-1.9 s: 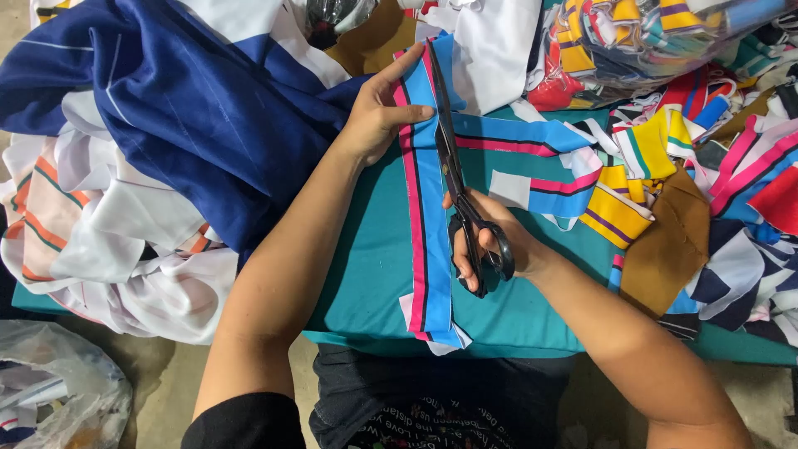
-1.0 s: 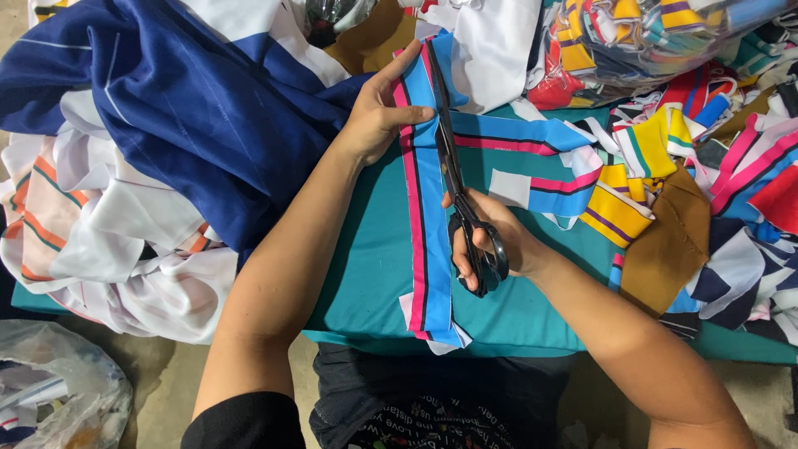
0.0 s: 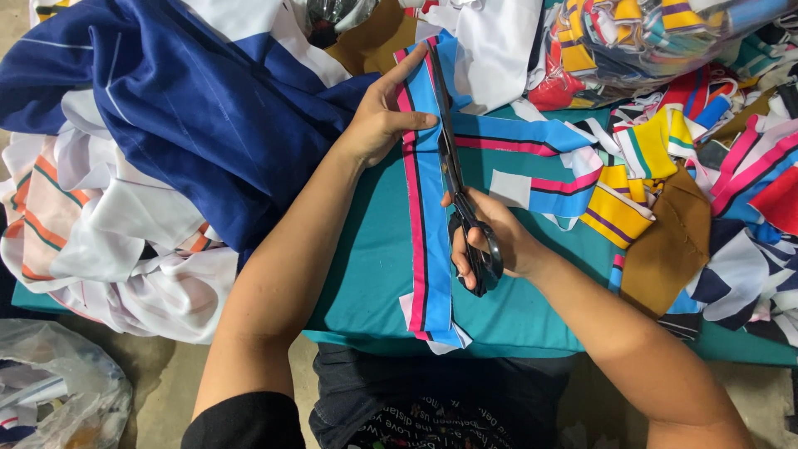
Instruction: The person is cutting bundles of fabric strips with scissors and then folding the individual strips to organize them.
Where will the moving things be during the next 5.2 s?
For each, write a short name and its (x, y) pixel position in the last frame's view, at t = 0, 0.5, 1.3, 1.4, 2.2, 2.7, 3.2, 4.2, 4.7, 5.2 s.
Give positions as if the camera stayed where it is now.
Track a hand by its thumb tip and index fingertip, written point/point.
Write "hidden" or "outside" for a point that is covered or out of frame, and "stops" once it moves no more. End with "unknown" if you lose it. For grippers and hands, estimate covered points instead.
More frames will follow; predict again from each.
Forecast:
left hand: (434, 120)/(427, 45) (425, 99)/(421, 39) (431, 114)/(418, 40) (432, 117)/(418, 42) (435, 120)/(422, 43) (436, 119)/(423, 44) (437, 120)/(425, 44) (433, 114)/(424, 42) (433, 117)/(421, 42) (435, 121)/(424, 44)
right hand: (473, 232)/(443, 210) (471, 234)/(441, 211) (479, 236)/(442, 210) (479, 235)/(442, 209) (463, 234)/(442, 209) (471, 232)/(444, 210) (455, 233)/(442, 207) (474, 232)/(443, 208) stops

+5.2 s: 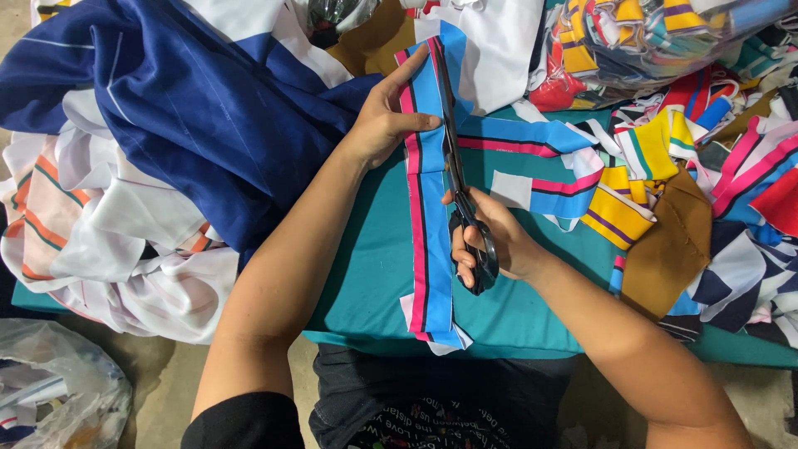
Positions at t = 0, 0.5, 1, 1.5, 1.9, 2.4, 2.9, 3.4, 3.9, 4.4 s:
left hand: (436, 123)/(425, 45) (437, 123)/(426, 47) (435, 104)/(421, 35) (433, 109)/(420, 39) (435, 114)/(424, 44) (439, 115)/(426, 46) (441, 122)/(429, 48) (441, 124)/(428, 50) (440, 123)/(427, 49) (424, 96)/(419, 45)
right hand: (472, 230)/(444, 209) (468, 231)/(444, 208) (458, 233)/(443, 205) (471, 235)/(442, 209) (468, 234)/(443, 208) (456, 233)/(443, 207) (463, 231)/(442, 206) (468, 230)/(444, 206) (453, 234)/(441, 206) (459, 237)/(441, 208)

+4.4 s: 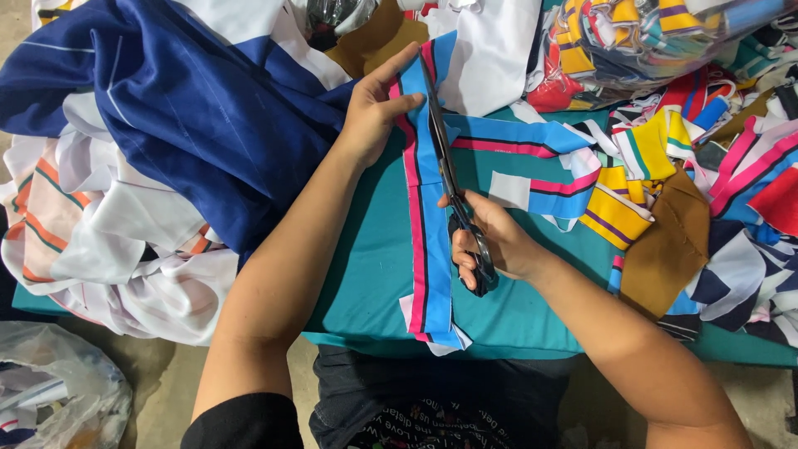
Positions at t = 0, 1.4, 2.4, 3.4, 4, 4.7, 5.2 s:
left hand: (422, 98)/(416, 47) (404, 79)/(417, 51) (412, 82)/(418, 51) (422, 107)/(420, 50) stops
right hand: (457, 238)/(439, 209) (469, 238)/(436, 214) stops

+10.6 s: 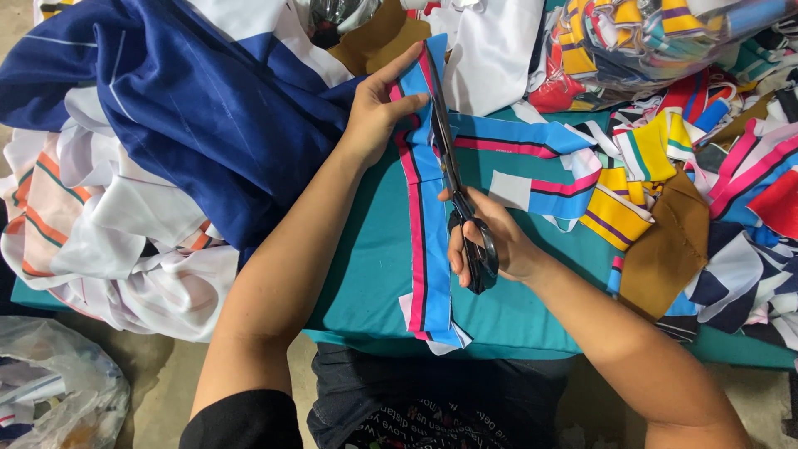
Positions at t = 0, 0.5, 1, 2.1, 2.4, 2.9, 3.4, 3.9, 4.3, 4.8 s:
left hand: (427, 99)/(421, 45) (432, 117)/(423, 50) (438, 120)/(422, 51) (433, 121)/(423, 48) (434, 121)/(423, 46) (427, 99)/(421, 50) (430, 106)/(427, 55) (429, 111)/(414, 45) stops

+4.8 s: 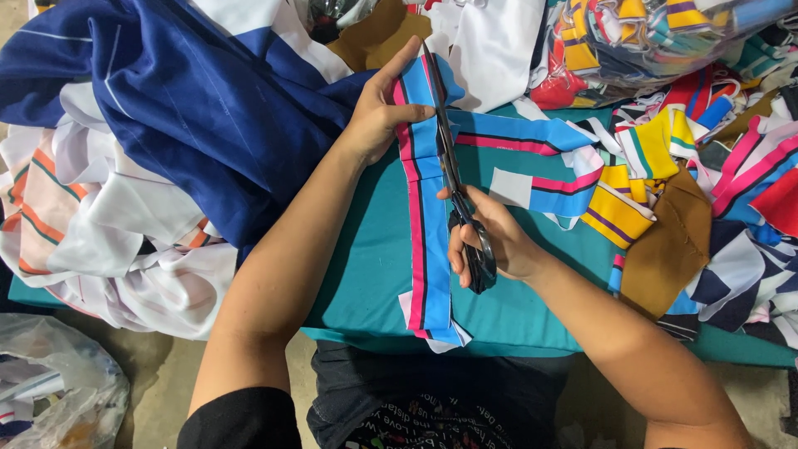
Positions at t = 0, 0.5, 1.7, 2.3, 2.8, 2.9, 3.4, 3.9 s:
left hand: (431, 113)/(417, 39) (432, 113)/(417, 40) (433, 110)/(418, 39) (425, 98)/(418, 41) (429, 105)/(421, 43) (430, 107)/(420, 42) stops

